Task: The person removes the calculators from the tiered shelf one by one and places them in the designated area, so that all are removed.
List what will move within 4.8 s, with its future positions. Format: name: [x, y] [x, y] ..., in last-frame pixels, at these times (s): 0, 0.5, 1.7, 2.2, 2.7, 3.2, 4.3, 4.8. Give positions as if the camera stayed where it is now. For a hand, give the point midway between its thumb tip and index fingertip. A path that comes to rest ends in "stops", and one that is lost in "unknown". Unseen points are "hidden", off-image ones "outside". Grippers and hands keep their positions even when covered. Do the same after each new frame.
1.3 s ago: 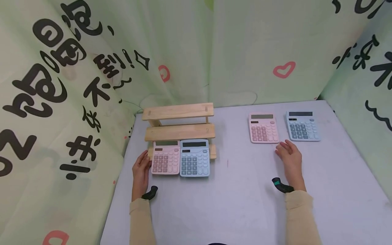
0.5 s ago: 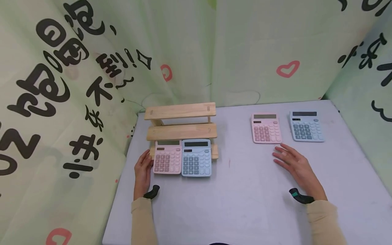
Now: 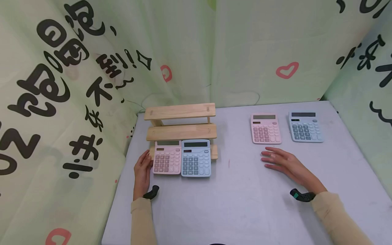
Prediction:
right hand: [273, 152] [254, 156] [217, 166] [210, 164] [205, 163] [207, 162] [213, 164] [219, 163]

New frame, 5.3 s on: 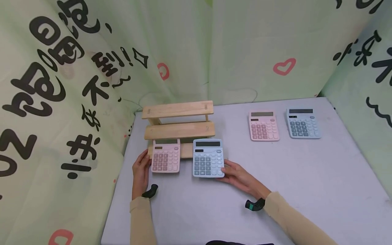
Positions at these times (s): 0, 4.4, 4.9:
blue calculator: [208, 158] [324, 163] [320, 164]
right hand: [225, 163] [347, 165] [342, 166]

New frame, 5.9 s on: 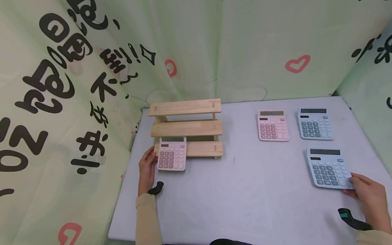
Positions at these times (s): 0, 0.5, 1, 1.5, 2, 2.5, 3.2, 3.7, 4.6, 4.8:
right hand: [356, 175] [357, 176] [357, 177] [356, 178] [355, 178] [340, 173] [318, 167] [298, 162] [252, 163] [243, 163]

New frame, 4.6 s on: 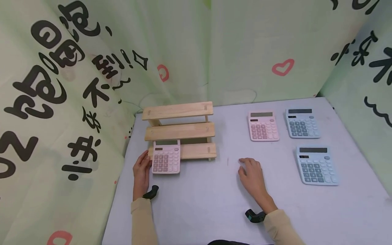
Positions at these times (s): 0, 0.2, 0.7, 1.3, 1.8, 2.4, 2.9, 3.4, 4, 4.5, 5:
pink calculator: [167, 157] [167, 157] [167, 157] [167, 157] [167, 157] [167, 157] [165, 157] [166, 157] [167, 157] [171, 160] [174, 160]
right hand: [245, 163] [236, 163] [219, 162] [213, 164] [202, 163] [191, 160] [186, 161] [183, 161] [184, 162] [188, 165] [192, 165]

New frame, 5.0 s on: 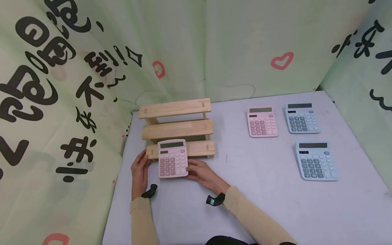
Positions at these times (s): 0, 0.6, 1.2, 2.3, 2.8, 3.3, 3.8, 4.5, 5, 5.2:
pink calculator: [173, 158] [181, 163] [189, 161] [221, 157] [240, 152] [256, 153] [264, 158] [270, 158] stops
right hand: [190, 163] [199, 165] [209, 163] [240, 162] [258, 158] [274, 159] [284, 161] [291, 163] stops

